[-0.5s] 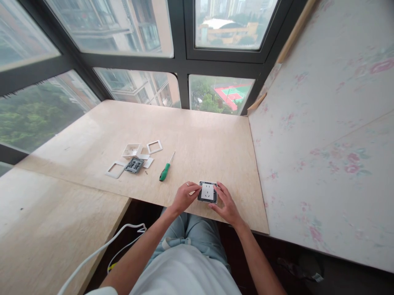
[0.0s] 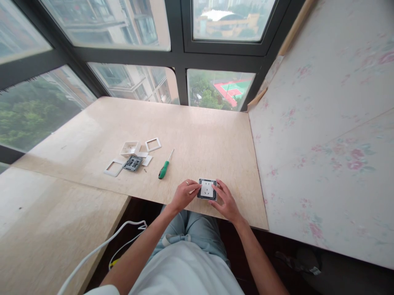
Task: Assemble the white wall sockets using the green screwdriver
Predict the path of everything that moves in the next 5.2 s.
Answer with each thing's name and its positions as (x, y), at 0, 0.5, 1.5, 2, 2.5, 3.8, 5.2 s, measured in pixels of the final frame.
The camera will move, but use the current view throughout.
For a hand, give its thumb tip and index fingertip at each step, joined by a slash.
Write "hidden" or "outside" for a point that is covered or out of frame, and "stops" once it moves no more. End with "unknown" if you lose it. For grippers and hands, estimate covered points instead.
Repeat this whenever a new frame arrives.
left hand: (199, 188)/(203, 187) (199, 189)/(204, 187) (198, 191)/(203, 185) (198, 190)/(202, 188) (200, 188)/(202, 188) (199, 188)/(202, 186) (205, 199)/(205, 180)

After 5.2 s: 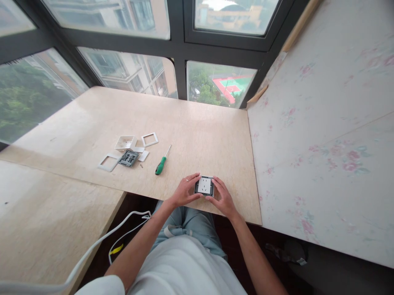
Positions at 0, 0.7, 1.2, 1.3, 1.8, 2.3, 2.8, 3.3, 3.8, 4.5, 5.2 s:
green screwdriver: (161, 165) (161, 165) (160, 169) (159, 170) (202, 143) (236, 177) (226, 179) (224, 180) (218, 185) (219, 184) (222, 183)
right hand: (207, 197)/(211, 179) (198, 174)/(198, 165) (161, 167)/(158, 170) (159, 168)/(159, 171) (199, 147)/(203, 141) (233, 181)/(237, 176) (222, 183)/(228, 176) (221, 184)/(227, 176) (216, 188)/(218, 179) (217, 188)/(219, 178) (220, 186)/(223, 177)

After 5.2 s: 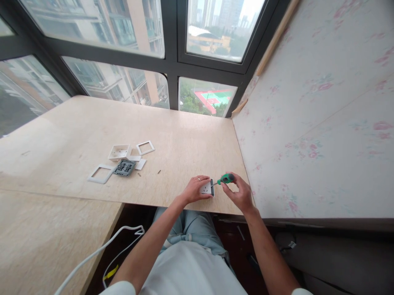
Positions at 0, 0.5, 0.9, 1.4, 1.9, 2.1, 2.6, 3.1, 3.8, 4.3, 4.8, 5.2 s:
green screwdriver: (224, 179) (224, 179) (224, 178) (217, 171) (222, 174) (224, 176) (222, 178) (220, 175) stops
right hand: (223, 183)/(225, 174) (222, 182)/(225, 172) (218, 178)/(222, 175) (216, 177)/(223, 164) (217, 177)/(226, 166) (217, 179)/(225, 168) (226, 180)/(227, 164) (223, 176)/(219, 164) (221, 177)/(221, 167) (220, 178)/(219, 166) stops

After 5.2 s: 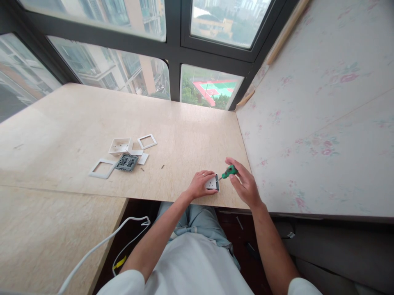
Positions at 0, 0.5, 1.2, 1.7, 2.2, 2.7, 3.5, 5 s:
right hand: (231, 174)/(229, 159) (230, 176)/(229, 160) (229, 174)/(229, 165) (232, 173)/(227, 164) (232, 173)/(226, 157) (227, 170)/(226, 160) (229, 170)/(223, 159) (228, 172)/(220, 160)

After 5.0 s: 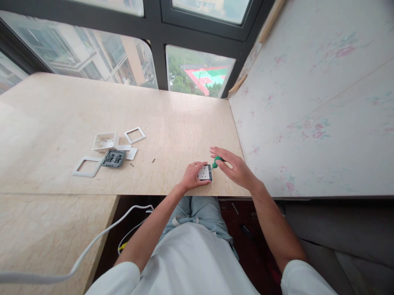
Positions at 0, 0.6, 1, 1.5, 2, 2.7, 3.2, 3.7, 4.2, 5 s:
green screwdriver: (217, 162) (218, 162) (219, 160) (218, 161) (221, 160) (230, 162) (233, 165) (232, 165) (217, 164) (209, 163)
left hand: (210, 182)/(208, 163) (210, 182)/(208, 163) (210, 182)/(208, 163) (210, 182)/(208, 163) (210, 182)/(208, 162) (210, 182)/(208, 162) (210, 183)/(206, 160) (200, 183)/(197, 159) stops
right hand: (218, 162)/(210, 150) (220, 162)/(211, 148) (214, 160)/(214, 152) (219, 162)/(212, 149) (211, 159)/(223, 161) (226, 159)/(230, 159) (230, 161)/(233, 161) (231, 159)/(233, 160) (213, 160)/(216, 160) (203, 163)/(206, 161)

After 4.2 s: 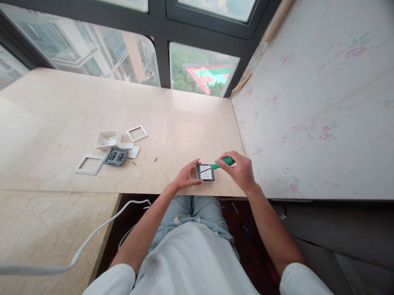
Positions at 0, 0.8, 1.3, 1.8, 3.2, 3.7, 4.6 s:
green screwdriver: (221, 164) (213, 164) (206, 159) (206, 159) (206, 162) (203, 161) (207, 161)
right hand: (218, 161)/(220, 160) (207, 163)/(210, 161) (205, 159)/(198, 150) (202, 162)/(196, 153) (198, 161)/(201, 157) (203, 160)/(197, 153) (204, 160)/(199, 150)

